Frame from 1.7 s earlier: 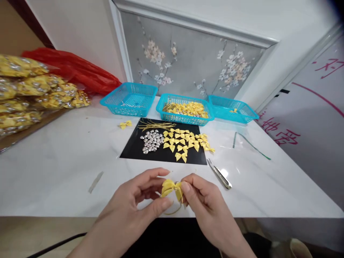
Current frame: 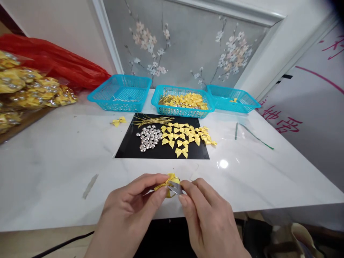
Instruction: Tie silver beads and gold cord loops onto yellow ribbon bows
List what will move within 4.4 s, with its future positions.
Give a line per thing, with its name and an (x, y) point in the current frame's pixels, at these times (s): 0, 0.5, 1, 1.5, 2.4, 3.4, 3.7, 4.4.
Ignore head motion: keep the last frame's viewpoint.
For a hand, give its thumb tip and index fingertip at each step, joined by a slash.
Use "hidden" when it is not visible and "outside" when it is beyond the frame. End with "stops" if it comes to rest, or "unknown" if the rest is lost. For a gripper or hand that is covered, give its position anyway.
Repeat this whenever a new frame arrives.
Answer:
yellow ribbon bow with bead and gold loop: (169, 183) (168, 183) (167, 183) (171, 190) (181, 188) (171, 197) (172, 201) (172, 203)
metal thread snips: (177, 188) (175, 188) (191, 180) (193, 184) (203, 195) (194, 200) (182, 196) (185, 193)
left hand: (167, 186)/(170, 180) (165, 190)/(168, 182) (165, 187)/(163, 179) (166, 194)/(163, 179) (171, 184)/(175, 182) (171, 199)/(173, 192) (173, 202)/(176, 195) (173, 204)/(176, 199)
right hand: (185, 196)/(176, 184) (181, 192)/(173, 186) (188, 189)/(181, 179) (180, 182)/(182, 199) (189, 188)/(185, 202) (198, 206)/(186, 191) (185, 200)/(181, 189) (188, 196)/(183, 186)

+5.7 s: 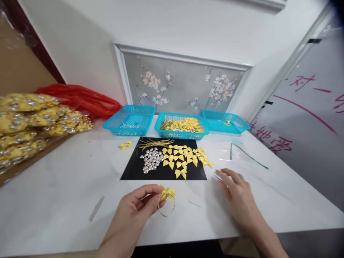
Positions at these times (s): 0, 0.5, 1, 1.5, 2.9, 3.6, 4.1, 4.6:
yellow ribbon bow with bead and gold loop: (167, 193) (172, 198) (156, 200) (113, 184) (119, 151) (115, 152) (117, 148) (128, 144)
metal thread snips: (218, 177) (230, 183) stops
left hand: (167, 191)/(165, 190) (168, 199)/(167, 189) (157, 198)/(159, 197) (116, 182)/(118, 182) (119, 141)/(119, 139) (114, 140)/(118, 139) (119, 135)/(118, 135) (123, 136)/(121, 135)
right hand: (222, 181)/(214, 174) (182, 187)/(173, 193) (164, 190)/(159, 195) (154, 197)/(149, 183) (181, 221)/(169, 219) (178, 219)/(168, 219) stops

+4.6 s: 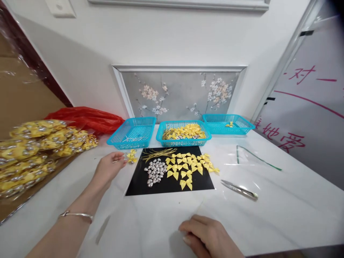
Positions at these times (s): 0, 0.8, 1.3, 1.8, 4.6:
needle with thin thread: hidden (204, 214) (203, 202) (196, 191) (183, 212)
left hand: (126, 151)/(125, 149) (171, 207)/(172, 211) (172, 210)/(174, 208) (192, 211)/(200, 231) unknown
right hand: (186, 236)/(177, 237) (208, 197)/(202, 205) (200, 195)/(205, 202) (196, 186)/(196, 188) (183, 209)/(180, 217)

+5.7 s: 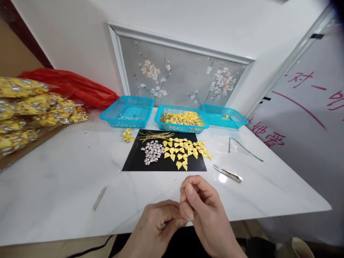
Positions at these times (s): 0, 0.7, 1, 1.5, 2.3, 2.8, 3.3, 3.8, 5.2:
needle with thin thread: (184, 186) (188, 186) (189, 186) (193, 184) (187, 189) (188, 188) (188, 190) (202, 186) (212, 173)
left hand: (186, 213)/(192, 233) (163, 190)/(159, 200) (177, 199)/(172, 206) (170, 194)/(169, 208) (182, 213)/(185, 236) (176, 202)/(173, 213) (175, 201)/(163, 206) (174, 209)/(164, 213) (179, 161)/(176, 156)
right hand: (187, 184)/(183, 195) (192, 183)/(187, 190) (192, 182)/(186, 190) (198, 180)/(192, 189) (192, 186)/(186, 192) (192, 187)/(185, 194) (190, 188)/(185, 195) (203, 184)/(199, 190) (214, 171)/(206, 168)

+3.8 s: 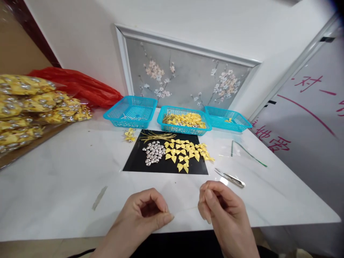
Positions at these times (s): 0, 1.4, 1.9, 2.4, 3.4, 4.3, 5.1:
needle with thin thread: (204, 190) (214, 176) (209, 174) (205, 179) (194, 192) (181, 191) hidden
yellow ribbon bow: (183, 166) (183, 166) (183, 166) (184, 160) (169, 186) (175, 194) (185, 199)
left hand: (174, 212)/(163, 216) (181, 162)/(177, 157) (185, 165)/(184, 168) (185, 183)/(185, 186) (177, 190)/(170, 191) (176, 190)/(169, 201) (186, 200)/(182, 196)
right hand: (205, 188)/(200, 194) (216, 175)/(208, 171) (211, 172)/(202, 173) (189, 161)/(189, 161) (201, 194)/(196, 183) (194, 191)/(179, 196) (192, 199)/(184, 200)

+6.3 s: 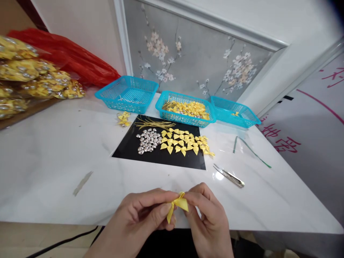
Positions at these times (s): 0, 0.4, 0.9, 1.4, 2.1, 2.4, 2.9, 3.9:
needle with thin thread: hidden hidden hidden hidden (175, 189) (175, 184) (168, 186) (167, 185)
yellow ribbon bow: (176, 202) (174, 198) (172, 193) (166, 187) (161, 182) stops
silver bead: hidden hidden hidden hidden (140, 150) (144, 159) (161, 188) (162, 187)
left hand: (174, 203)/(181, 198) (169, 200)/(183, 197) (164, 195)/(177, 194) (158, 185)/(169, 189) (140, 152)/(146, 158) (143, 160)/(148, 160) (162, 189)/(162, 186) (161, 190)/(165, 193)
right hand: (186, 200)/(175, 202) (187, 198)/(181, 191) (170, 203)/(158, 214) unknown

